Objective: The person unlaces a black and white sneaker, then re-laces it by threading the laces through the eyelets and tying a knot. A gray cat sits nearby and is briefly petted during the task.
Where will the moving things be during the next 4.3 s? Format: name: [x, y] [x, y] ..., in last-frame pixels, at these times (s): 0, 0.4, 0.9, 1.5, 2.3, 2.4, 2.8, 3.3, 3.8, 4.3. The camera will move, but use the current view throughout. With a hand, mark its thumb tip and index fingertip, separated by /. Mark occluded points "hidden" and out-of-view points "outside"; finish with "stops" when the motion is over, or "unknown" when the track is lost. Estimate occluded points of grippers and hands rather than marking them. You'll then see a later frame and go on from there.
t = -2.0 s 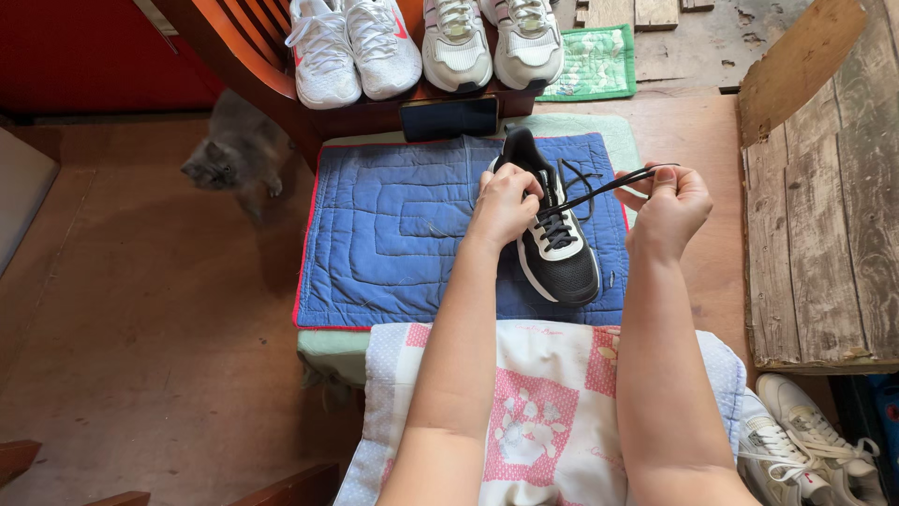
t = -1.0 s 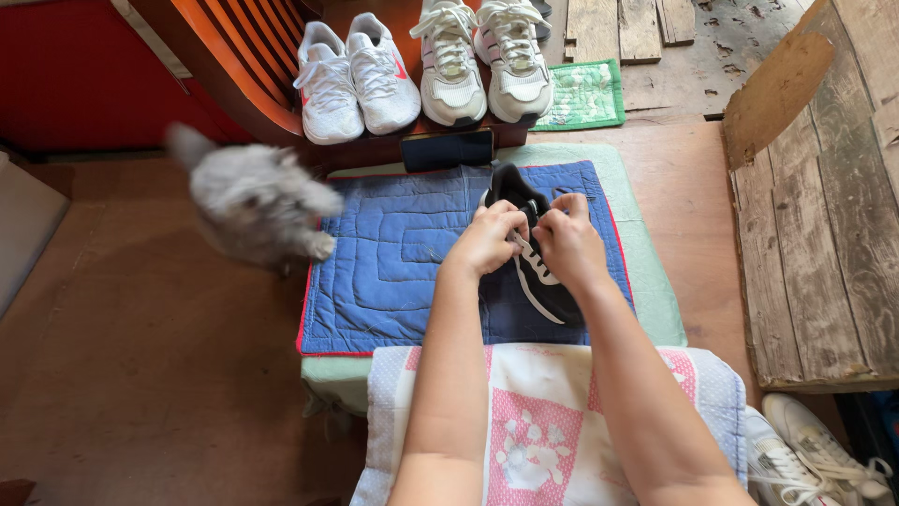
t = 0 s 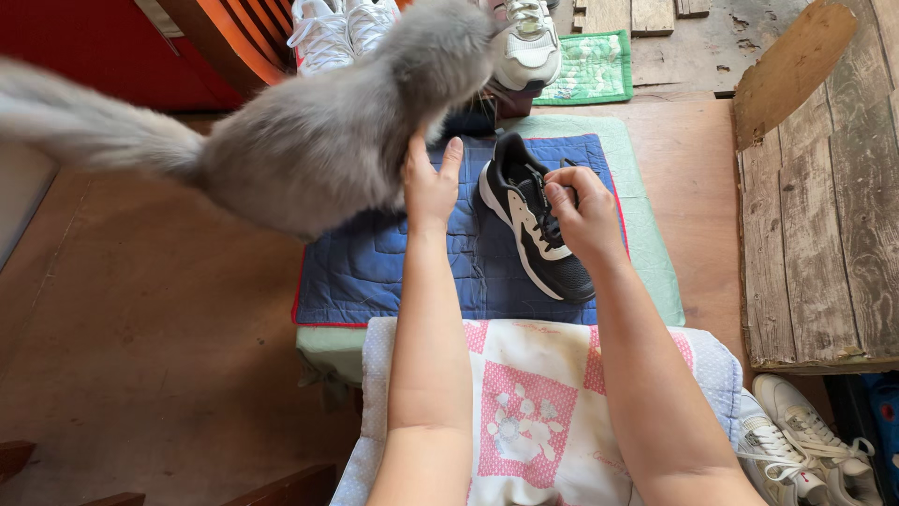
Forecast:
left hand: [459, 138]/[428, 117] [471, 145]/[443, 120] [536, 178]/[545, 167] [487, 179]/[486, 173] [537, 221]/[530, 219] [531, 226]/[532, 226] [527, 217]/[529, 220] [531, 216]/[524, 220] [538, 217]/[527, 216] [533, 213]/[528, 211]
right hand: [550, 184]/[552, 183] [558, 171]/[568, 158] [545, 198]/[539, 154] [587, 200]/[575, 179] [559, 214]/[559, 200] [555, 217]/[559, 201] [551, 221]/[557, 211] [557, 213]/[560, 209] [553, 220]/[556, 209] [561, 206]/[565, 208]

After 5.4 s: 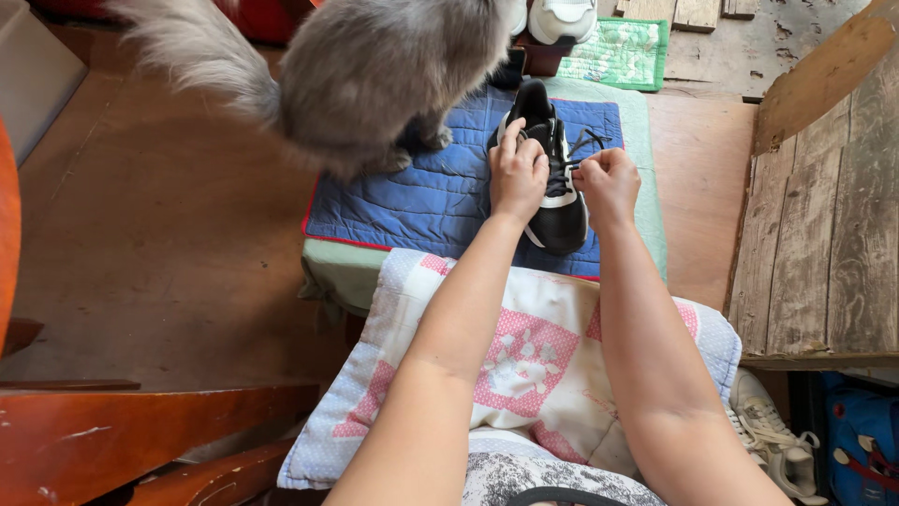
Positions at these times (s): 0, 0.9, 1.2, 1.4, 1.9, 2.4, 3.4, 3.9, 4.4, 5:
black shoelace: [562, 169] [551, 165] [548, 167] [542, 163] [554, 163] [544, 166] [534, 160] [556, 163] [552, 163] [562, 163]
left hand: [544, 156]/[542, 154] [541, 167]/[532, 151] [525, 149]/[523, 153] [473, 146]/[483, 147] [543, 165]/[540, 161] [508, 132]/[507, 134] [468, 125]/[480, 126] [542, 165]/[536, 163] [538, 146]/[533, 145] [554, 155]/[545, 140]
right hand: [583, 164]/[583, 164] [552, 173]/[560, 159] [554, 172]/[563, 164] [561, 169]/[570, 164] [547, 178]/[581, 148] [549, 178]/[583, 143] [550, 179]/[582, 147] [549, 181]/[581, 140] [552, 182]/[566, 149] [553, 180]/[583, 145]

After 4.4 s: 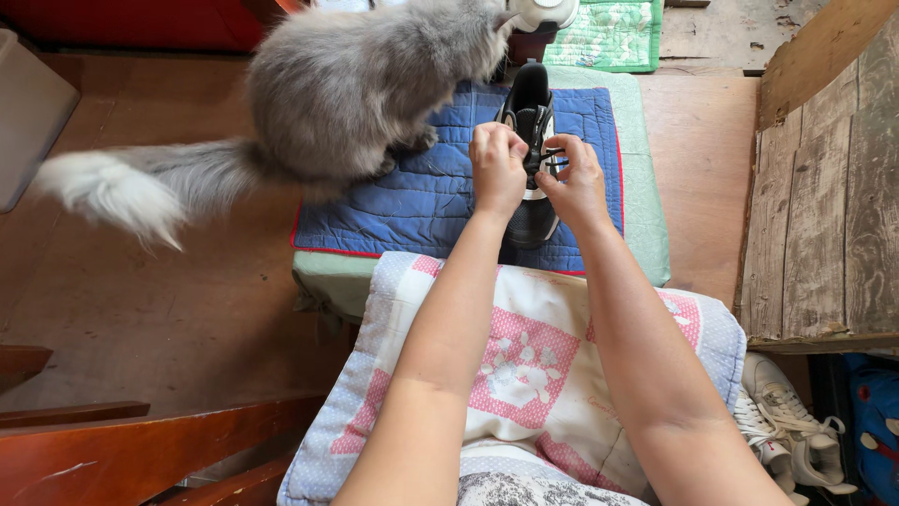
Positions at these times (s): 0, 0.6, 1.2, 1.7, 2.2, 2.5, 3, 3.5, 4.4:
black shoelace: [538, 159] [548, 158] [544, 158] [530, 161] [524, 169] [516, 167] [521, 165] [527, 168] [561, 162]
left hand: [522, 143]/[516, 142] [539, 151]/[528, 136] [537, 159]/[535, 145] [515, 117]/[521, 115] [471, 119]/[481, 119] [454, 119]/[452, 104] [471, 123]/[473, 129] [513, 152]/[510, 149] [515, 154]/[509, 153]
right hand: [539, 178]/[551, 144] [540, 176]/[568, 138] [541, 179]/[556, 143] [543, 178]/[554, 139] [543, 161]/[549, 154] [553, 157]/[552, 152] [559, 156]/[556, 151] [564, 155]/[560, 153] [688, 129]/[719, 108]

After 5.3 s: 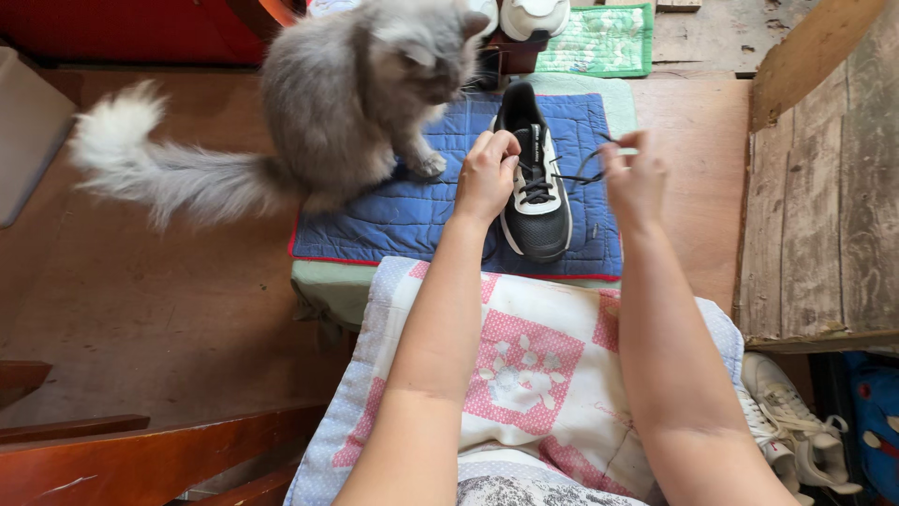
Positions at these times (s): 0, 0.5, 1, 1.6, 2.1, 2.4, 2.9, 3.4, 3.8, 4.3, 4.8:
black shoelace: [553, 176] [546, 175] [543, 177] [538, 178] [529, 183] [530, 184] [526, 186] stops
left hand: [515, 156]/[514, 150] [529, 172]/[527, 172] [526, 179]/[539, 164] [524, 178]/[539, 169] [432, 142]/[439, 135] [509, 162]/[495, 168] [494, 162]/[493, 149] [513, 166]/[512, 164] [515, 169]/[507, 166] [500, 170]/[508, 165] [501, 171]/[508, 168]
right hand: [604, 149]/[617, 144] [551, 169]/[556, 158] [559, 160]/[560, 162] [540, 170]/[554, 169] [545, 172]/[559, 161] [556, 159]/[556, 157] [558, 177]/[552, 163] [515, 185]/[514, 174] [523, 175]/[524, 173] [510, 183]/[521, 169] [530, 166]/[532, 163]

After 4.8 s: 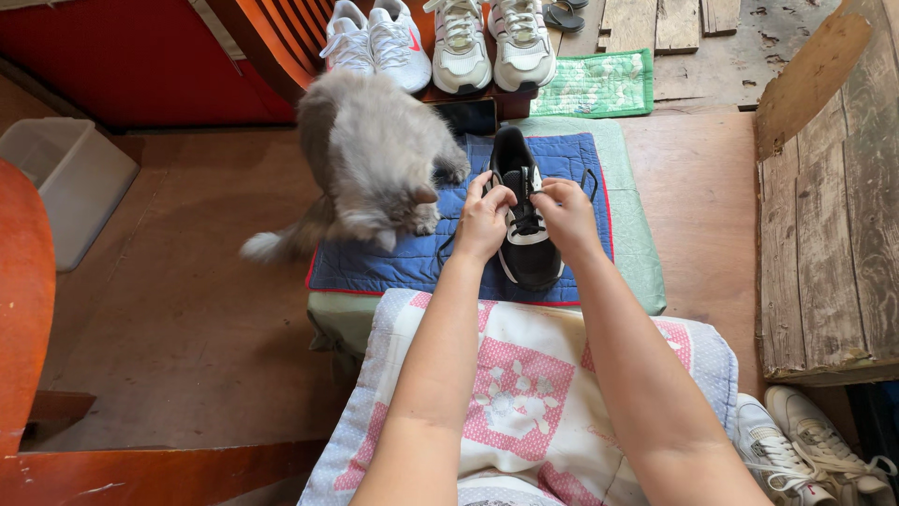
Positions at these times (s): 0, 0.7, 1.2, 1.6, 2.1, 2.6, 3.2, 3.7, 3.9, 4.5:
black shoelace: [527, 214] [523, 207] [522, 208] [544, 203] [522, 207] [526, 212] [564, 208] [527, 212] [528, 212] [535, 212]
left hand: [506, 203]/[513, 200] [508, 204]/[514, 199] [510, 202]/[515, 197] [509, 204]/[514, 199] [510, 200]/[516, 197] [515, 203]/[519, 199] [510, 205]/[516, 200] [515, 216]/[517, 203] [518, 221]/[518, 205] [506, 217]/[514, 209]
right hand: [534, 198]/[536, 194] [529, 202]/[530, 203] [519, 219]/[521, 202] [597, 163]/[590, 173] [521, 215]/[523, 207] [533, 210]/[537, 196] [630, 159]/[625, 169] [527, 215]/[530, 208] [530, 209]/[534, 206] [566, 179]/[565, 182]

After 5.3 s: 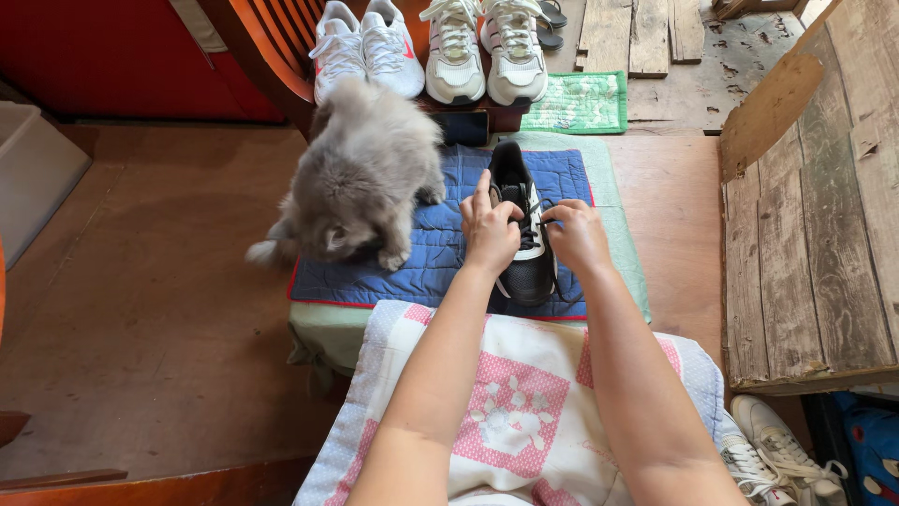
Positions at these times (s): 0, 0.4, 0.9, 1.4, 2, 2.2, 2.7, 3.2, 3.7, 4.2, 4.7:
left hand: [512, 228]/[520, 221] [520, 231]/[530, 223] [530, 229]/[524, 227] [523, 225]/[522, 218] [529, 228]/[524, 226] [525, 223]/[524, 222] [527, 219]/[520, 215] [523, 213]/[525, 211] [521, 211]/[517, 215] [528, 218]/[523, 219] [526, 229]/[520, 226]
right hand: [551, 225]/[543, 212] [541, 225]/[537, 185] [543, 224]/[542, 219] [546, 223]/[550, 221] [535, 218]/[548, 216] [541, 215]/[550, 216] [534, 220]/[546, 223] stops

